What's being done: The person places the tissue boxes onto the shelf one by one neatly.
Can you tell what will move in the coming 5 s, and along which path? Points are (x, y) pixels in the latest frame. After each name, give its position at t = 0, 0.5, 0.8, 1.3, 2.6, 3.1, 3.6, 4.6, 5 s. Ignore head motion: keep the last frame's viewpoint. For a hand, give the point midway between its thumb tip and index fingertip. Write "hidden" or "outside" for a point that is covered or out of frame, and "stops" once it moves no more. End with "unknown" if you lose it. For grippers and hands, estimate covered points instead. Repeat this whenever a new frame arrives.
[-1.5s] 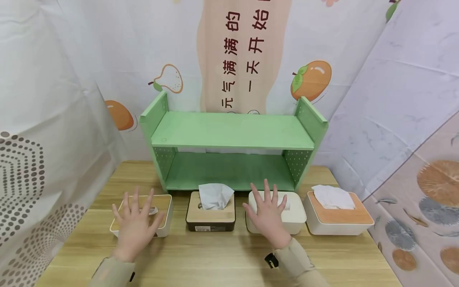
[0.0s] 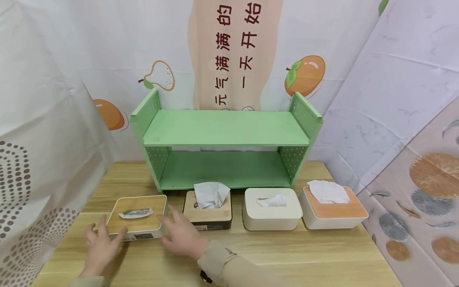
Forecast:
white tissue box with bamboo lid: (136, 218) (136, 218) (137, 218) (138, 217) (137, 214) (136, 205) (141, 191) (164, 155) (177, 141)
left hand: (107, 223) (108, 225) (111, 225) (112, 223) (109, 224) (105, 216) (114, 207) (140, 176) (153, 158)
right hand: (156, 228) (149, 231) (147, 229) (147, 229) (148, 226) (147, 215) (155, 201) (179, 167) (192, 152)

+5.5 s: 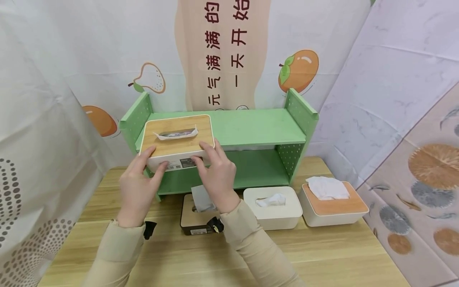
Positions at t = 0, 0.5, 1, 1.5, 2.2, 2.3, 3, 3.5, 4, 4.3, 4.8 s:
white tissue box with bamboo lid: (177, 143) (181, 140) (179, 137) (178, 133) (177, 130) (177, 128) (175, 123) (175, 121) (174, 119) stops
left hand: (157, 156) (161, 151) (160, 148) (160, 141) (159, 133) (158, 133) (152, 127) (152, 123) (150, 120) stops
right hand: (192, 150) (196, 147) (195, 144) (193, 138) (193, 132) (192, 132) (190, 127) (190, 125) (189, 121) stops

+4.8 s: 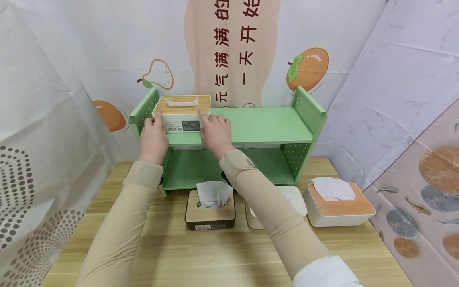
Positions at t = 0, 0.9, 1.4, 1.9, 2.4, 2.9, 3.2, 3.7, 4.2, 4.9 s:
left hand: (158, 115) (162, 118) (169, 128) (176, 143) (184, 161) (187, 177) (186, 187) (186, 197) (184, 208) (191, 212)
right hand: (196, 117) (205, 121) (208, 132) (211, 147) (213, 168) (215, 183) (217, 192) (223, 205) (228, 210) (221, 215)

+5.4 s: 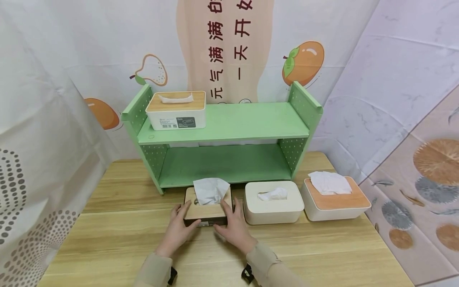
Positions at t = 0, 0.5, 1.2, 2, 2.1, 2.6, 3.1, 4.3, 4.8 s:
black tissue box with wooden lid: (207, 206) (207, 206) (208, 206) (206, 203) (205, 203) (206, 200) (206, 196) (224, 168) (234, 154)
left hand: (191, 212) (193, 213) (194, 213) (190, 212) (190, 212) (189, 210) (192, 208) (208, 185) (219, 169)
right hand: (215, 215) (215, 215) (216, 214) (214, 210) (213, 210) (213, 208) (215, 206) (235, 183) (246, 168)

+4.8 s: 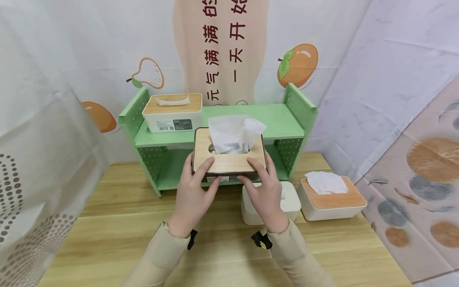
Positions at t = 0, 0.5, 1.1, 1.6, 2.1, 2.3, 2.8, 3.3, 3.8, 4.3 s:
black tissue box with wooden lid: (229, 155) (234, 147) (234, 141) (235, 136) (235, 130) (236, 129) (236, 125) (236, 123) (236, 119) (237, 115)
left hand: (215, 170) (221, 161) (221, 154) (221, 147) (222, 138) (222, 135) (222, 131) (222, 124) (223, 119) (225, 115)
right hand: (242, 169) (245, 160) (246, 155) (247, 148) (246, 140) (246, 137) (246, 133) (246, 125) (246, 120) (247, 116)

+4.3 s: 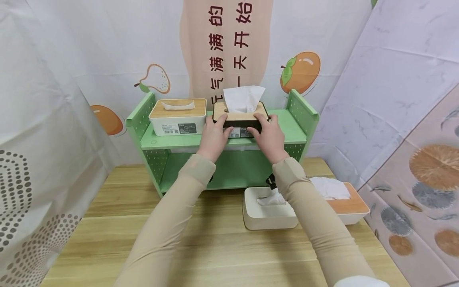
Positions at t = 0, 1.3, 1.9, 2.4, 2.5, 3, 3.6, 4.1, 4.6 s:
left hand: (228, 119) (229, 115) (229, 114) (227, 114) (227, 113) (228, 115) (234, 134) (238, 156) (235, 178)
right hand: (250, 120) (250, 115) (249, 115) (250, 115) (251, 114) (255, 112) (252, 135) (252, 157) (259, 179)

